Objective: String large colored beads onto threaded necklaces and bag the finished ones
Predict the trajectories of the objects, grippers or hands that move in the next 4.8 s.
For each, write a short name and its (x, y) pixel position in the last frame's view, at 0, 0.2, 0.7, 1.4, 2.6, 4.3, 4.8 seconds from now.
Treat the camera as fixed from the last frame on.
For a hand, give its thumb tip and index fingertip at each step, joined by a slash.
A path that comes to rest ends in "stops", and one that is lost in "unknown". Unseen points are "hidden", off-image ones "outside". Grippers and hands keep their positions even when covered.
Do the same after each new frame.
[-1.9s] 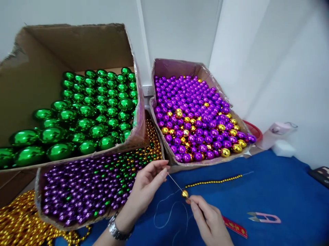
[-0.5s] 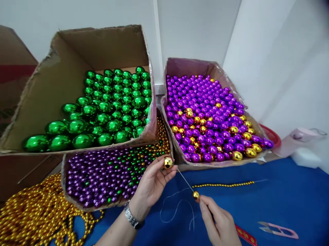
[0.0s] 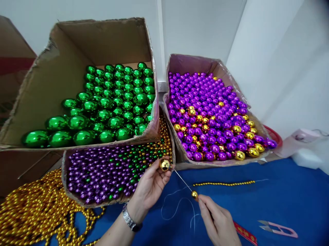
long threaded needle: (186, 184) (184, 186) (183, 192) (182, 195) (174, 193) hidden hidden
small gold bead: (194, 195) (193, 197) (190, 199) (188, 200) (185, 204) hidden hidden
large gold bead: (165, 165) (166, 168) (170, 180) (168, 183) (178, 197) hidden hidden
large green bead: hidden hidden hidden hidden hidden (145, 129) (82, 132)
left hand: (161, 161)/(168, 159) (163, 163)/(171, 161) (171, 182)/(175, 170) (170, 184)/(172, 171) (164, 190)/(166, 178) (144, 136)/(149, 129) (96, 146)/(88, 106)
right hand: (203, 205)/(196, 203) (201, 206)/(194, 202) (198, 208)/(191, 204) (196, 210)/(190, 202) (192, 209)/(185, 211) unknown

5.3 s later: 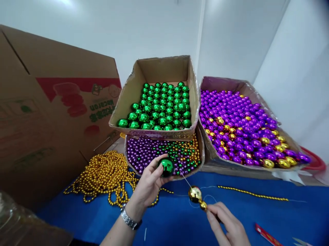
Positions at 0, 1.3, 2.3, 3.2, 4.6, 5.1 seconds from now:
long threaded needle: (192, 189) (205, 190) (204, 183) (203, 180) (210, 177) (209, 178)
small gold bead: (203, 205) (219, 210) (217, 196) (215, 191) (221, 189) (219, 190)
large gold bead: (195, 195) (209, 197) (208, 188) (206, 184) (213, 181) (211, 182)
large green bead: (166, 167) (181, 173) (184, 166) (178, 164) (188, 153) (188, 153)
left hand: (164, 165)/(167, 155) (183, 175)/(183, 160) (185, 169)/(185, 159) (180, 169)/(179, 155) (194, 166)/(195, 169) (193, 159)/(193, 157)
right hand: (209, 213)/(203, 213) (227, 222)/(220, 220) (225, 205)/(218, 200) (221, 198)/(216, 195) (227, 198)/(221, 195) (226, 197)/(220, 195)

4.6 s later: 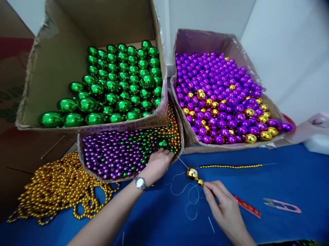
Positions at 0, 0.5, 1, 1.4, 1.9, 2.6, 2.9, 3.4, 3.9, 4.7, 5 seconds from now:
long threaded needle: (189, 169) (187, 171) (183, 174) (182, 175) (176, 179) (174, 178) (174, 177) (174, 177) (173, 177) (169, 169) (176, 173)
small gold bead: (200, 182) (199, 183) (195, 186) (192, 187) (187, 190) (184, 188) (185, 187) (183, 187) (182, 186) (178, 181) (187, 182)
large gold bead: (192, 174) (190, 175) (186, 178) (183, 179) (177, 183) (174, 181) (175, 179) (174, 179) (173, 178) (170, 172) (150, 157)
small purple bead: hidden (167, 154) (166, 158) (165, 160) (158, 163) (157, 164) (161, 166) (168, 172) (168, 171) (164, 165) (143, 153)
left hand: (171, 158)/(173, 160) (167, 153)/(169, 150) (165, 158)/(167, 154) (163, 159)/(164, 156) (157, 161)/(159, 160) (155, 161)/(158, 161) (160, 164)/(160, 161) (167, 169)/(167, 167) (166, 168)/(167, 168) (168, 167)/(166, 159) (147, 154)/(145, 148)
right hand: (207, 192)/(201, 188) (206, 192)/(200, 189) (201, 193)/(195, 190) (199, 195)/(193, 191) (194, 197)/(188, 194) (192, 194)/(187, 194) (193, 193)/(187, 192) (190, 192)/(185, 192) (191, 193)/(184, 191) (187, 189)/(180, 183) (196, 189)/(189, 185)

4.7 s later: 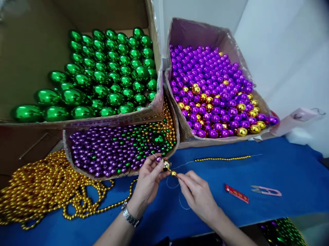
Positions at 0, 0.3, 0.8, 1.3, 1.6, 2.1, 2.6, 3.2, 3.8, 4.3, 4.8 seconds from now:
long threaded needle: (164, 164) (171, 167) (175, 163) (179, 159) (184, 163) (187, 161) (184, 162) (178, 167) (181, 166) (174, 169) (172, 171)
small gold bead: (174, 174) (182, 175) hidden hidden hidden hidden hidden hidden hidden hidden hidden
large gold bead: (166, 166) (145, 153) (142, 156) (150, 151) (148, 150) (146, 147) (146, 147) (146, 147) (146, 147) (147, 148) (156, 152)
small purple bead: (159, 160) (137, 149) (134, 151) hidden hidden hidden hidden hidden hidden hidden hidden
small green bead: hidden hidden hidden hidden hidden hidden (166, 146) (164, 152) (188, 177) (183, 180) (182, 181)
left hand: (163, 161)/(161, 154) (141, 150)/(139, 144) (140, 154)/(137, 146) (154, 149)/(152, 141) (153, 143)/(149, 130) (170, 151)/(174, 152) (164, 145)/(167, 141) (164, 152)/(165, 147) (144, 144)/(145, 139) (153, 150)/(152, 140) (152, 149)/(156, 144)
right hand: (182, 182)/(175, 177) (191, 181)/(184, 178) (184, 158)/(179, 158) (202, 172)/(193, 166) (200, 178)/(193, 171) (204, 181)/(196, 173) (200, 183)/(193, 175) (197, 186)/(189, 179) (194, 185)/(188, 182) (190, 188)/(185, 187) (189, 189)/(184, 188)

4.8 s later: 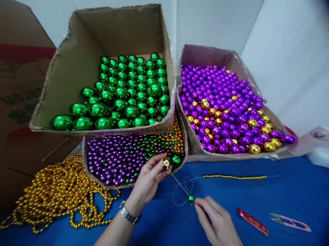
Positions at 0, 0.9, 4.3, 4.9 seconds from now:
large gold bead: (167, 164) (173, 173) hidden hidden
left hand: (163, 161)/(166, 155) (177, 177)/(172, 162) unknown

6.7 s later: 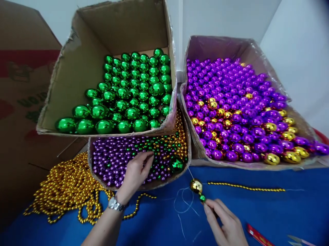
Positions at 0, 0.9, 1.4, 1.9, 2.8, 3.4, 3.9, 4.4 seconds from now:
long threaded needle: (194, 182) (193, 181) (193, 181) (186, 182) (187, 185) (188, 186) (192, 183) (190, 184)
large gold bead: (196, 186) (195, 185) (194, 185) (188, 187) (188, 189) (189, 189) (195, 188) (193, 190)
large green bead: (177, 165) (177, 165) (177, 165) (177, 165) (177, 165) (177, 165) (175, 163) (170, 155)
small green bead: (203, 198) (202, 197) (201, 197) (195, 199) (196, 200) (197, 200) (202, 198) (201, 200)
small purple bead: hidden hidden hidden (171, 160) (175, 164) (176, 165) (190, 180) (188, 182)
left hand: (154, 159)/(156, 154) (158, 153)/(161, 149) (164, 156)/(166, 155) (169, 159)/(171, 156) (174, 162)/(176, 160) (176, 165)/(177, 162) (178, 166)/(179, 152) (169, 155)/(169, 147)

